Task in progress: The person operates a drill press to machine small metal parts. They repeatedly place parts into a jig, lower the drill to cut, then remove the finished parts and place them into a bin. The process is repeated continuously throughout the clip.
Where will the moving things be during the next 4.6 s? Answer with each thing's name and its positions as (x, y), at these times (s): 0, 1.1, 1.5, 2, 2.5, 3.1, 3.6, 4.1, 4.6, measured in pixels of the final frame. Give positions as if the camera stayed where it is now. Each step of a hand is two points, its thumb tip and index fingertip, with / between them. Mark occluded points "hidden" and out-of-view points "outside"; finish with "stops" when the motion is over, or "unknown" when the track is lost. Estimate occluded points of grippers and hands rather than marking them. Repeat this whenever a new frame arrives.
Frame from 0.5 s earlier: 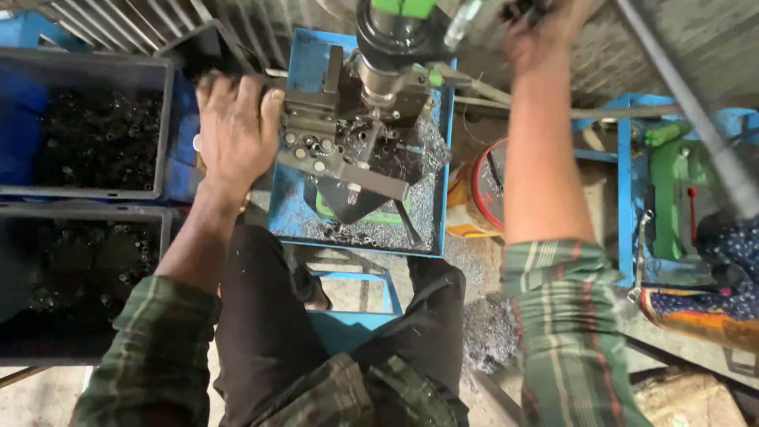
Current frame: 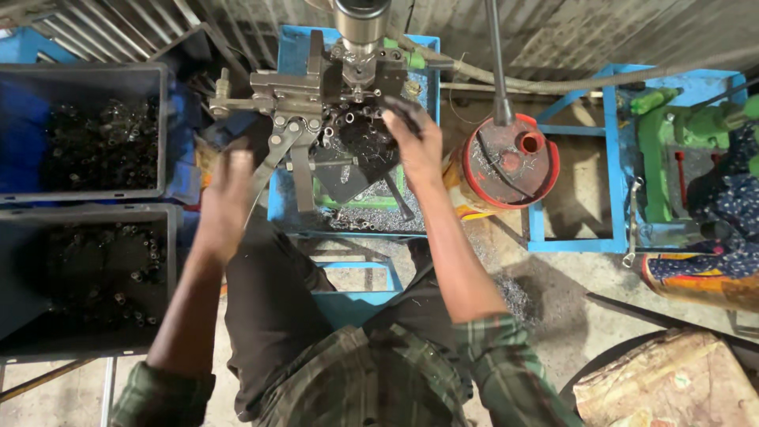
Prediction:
flat steel jig clamp lever: (263, 173) (243, 175) (243, 175) (238, 170) (242, 166) (244, 163) (222, 125) (233, 124) (227, 125)
black drill press feed handle: (497, 62) (497, 62) (497, 62) (497, 62) (497, 62) (497, 62) (497, 62) (497, 62) outside
small shiny metal parts: hidden (170, 184) (171, 140) (356, 106) hidden hidden hidden hidden hidden
left hand: (227, 151)/(233, 142) (161, 181)/(173, 170) (166, 134)/(160, 120) (262, 122)/(217, 85) (267, 117)/(226, 84) (268, 114)/(227, 81) (245, 66)/(220, 57) (253, 62)/(234, 76) (248, 60)/(232, 80)
right hand: (390, 116)/(394, 102) (378, 129)/(387, 113) (431, 102)/(424, 110) (355, 122)/(361, 95) (344, 96)/(346, 82) (361, 83)/(366, 78) (420, 105)/(425, 101) outside outside

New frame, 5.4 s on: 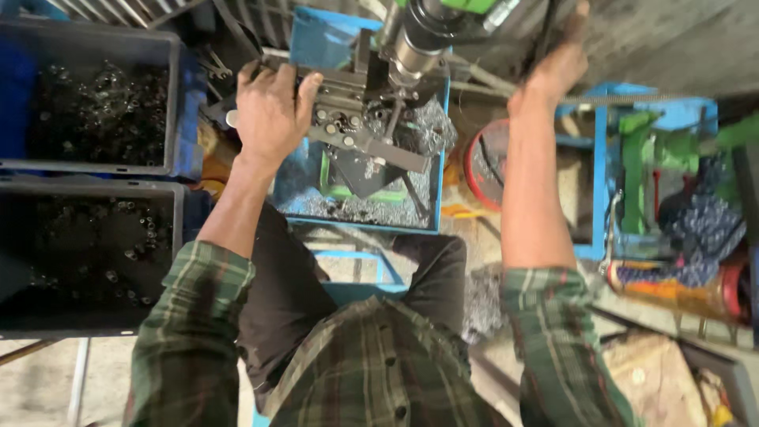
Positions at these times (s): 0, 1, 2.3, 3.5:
flat steel jig clamp lever: (279, 126) (284, 115) stops
black drill press feed handle: (544, 36) (560, 13) (550, 14) (555, 4)
left hand: (317, 76)/(299, 86) (313, 62)/(300, 60) (310, 57)/(306, 60) (310, 58)/(291, 42)
right hand: outside/(560, 19) outside/(565, 25) outside outside

